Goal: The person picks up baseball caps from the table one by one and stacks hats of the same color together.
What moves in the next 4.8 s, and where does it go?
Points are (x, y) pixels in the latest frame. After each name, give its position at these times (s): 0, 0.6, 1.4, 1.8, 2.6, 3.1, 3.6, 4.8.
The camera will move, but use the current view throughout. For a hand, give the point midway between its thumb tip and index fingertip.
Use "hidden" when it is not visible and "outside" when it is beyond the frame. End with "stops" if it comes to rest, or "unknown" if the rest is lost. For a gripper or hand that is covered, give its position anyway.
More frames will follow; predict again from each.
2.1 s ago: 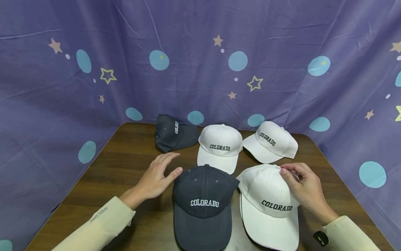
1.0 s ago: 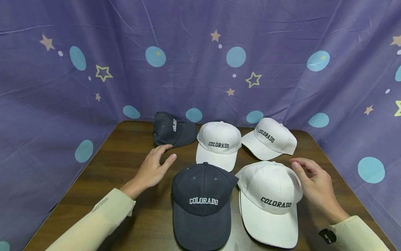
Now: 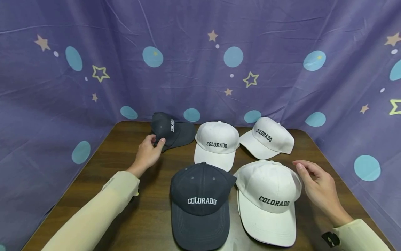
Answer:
dark navy COLORADO baseball cap: (170, 131) (170, 131) (170, 134) (168, 136) (163, 138) (161, 138) (163, 133) (178, 131)
left hand: (154, 137) (149, 135) (153, 136) (153, 133) (149, 124) (151, 119) (148, 113) (157, 105)

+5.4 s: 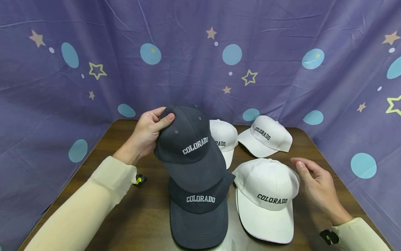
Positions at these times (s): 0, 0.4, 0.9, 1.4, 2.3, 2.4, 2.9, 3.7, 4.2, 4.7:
dark navy COLORADO baseball cap: (190, 147) (195, 161) (198, 176) (200, 188) (201, 196) (202, 197) (202, 203) stops
left hand: (172, 115) (180, 127) (189, 143) (193, 156) (196, 166) (196, 167) (196, 170) (187, 171) (188, 167) (187, 164)

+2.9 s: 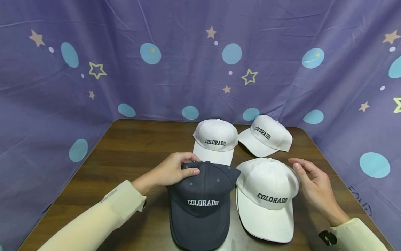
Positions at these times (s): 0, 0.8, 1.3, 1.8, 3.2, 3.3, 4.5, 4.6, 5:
left hand: (196, 169) (187, 170) (188, 166) (187, 163) (177, 159) (176, 160) (173, 160) unknown
right hand: (288, 162) (287, 163) (285, 162) (283, 159) (286, 136) (285, 135) (279, 130) (279, 130) (276, 134)

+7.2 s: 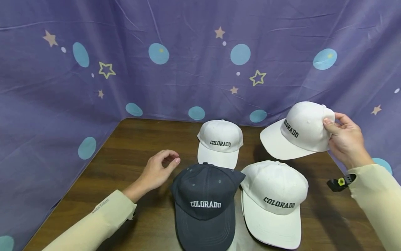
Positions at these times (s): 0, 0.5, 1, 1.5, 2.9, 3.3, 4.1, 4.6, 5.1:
white COLORADO baseball cap: (298, 130) (295, 130) (291, 146) (289, 165) (280, 203) (279, 203) (274, 207) stops
right hand: (321, 118) (323, 117) (320, 123) (315, 137) (293, 174) (288, 171) (289, 161) (272, 143) (257, 130)

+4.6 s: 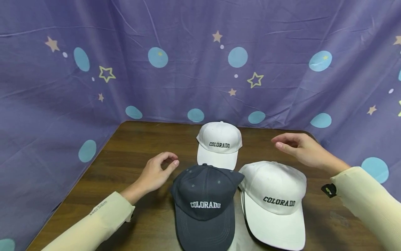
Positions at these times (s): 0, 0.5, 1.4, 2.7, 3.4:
right hand: (270, 144) (255, 131) (232, 119) (216, 130) (220, 135)

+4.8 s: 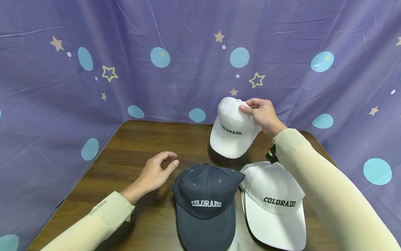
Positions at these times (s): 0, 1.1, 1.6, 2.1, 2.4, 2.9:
white COLORADO baseball cap: (234, 128) (265, 132) (278, 146) (284, 162) (288, 172) (287, 184)
right hand: (236, 107) (275, 104) (291, 116) unknown

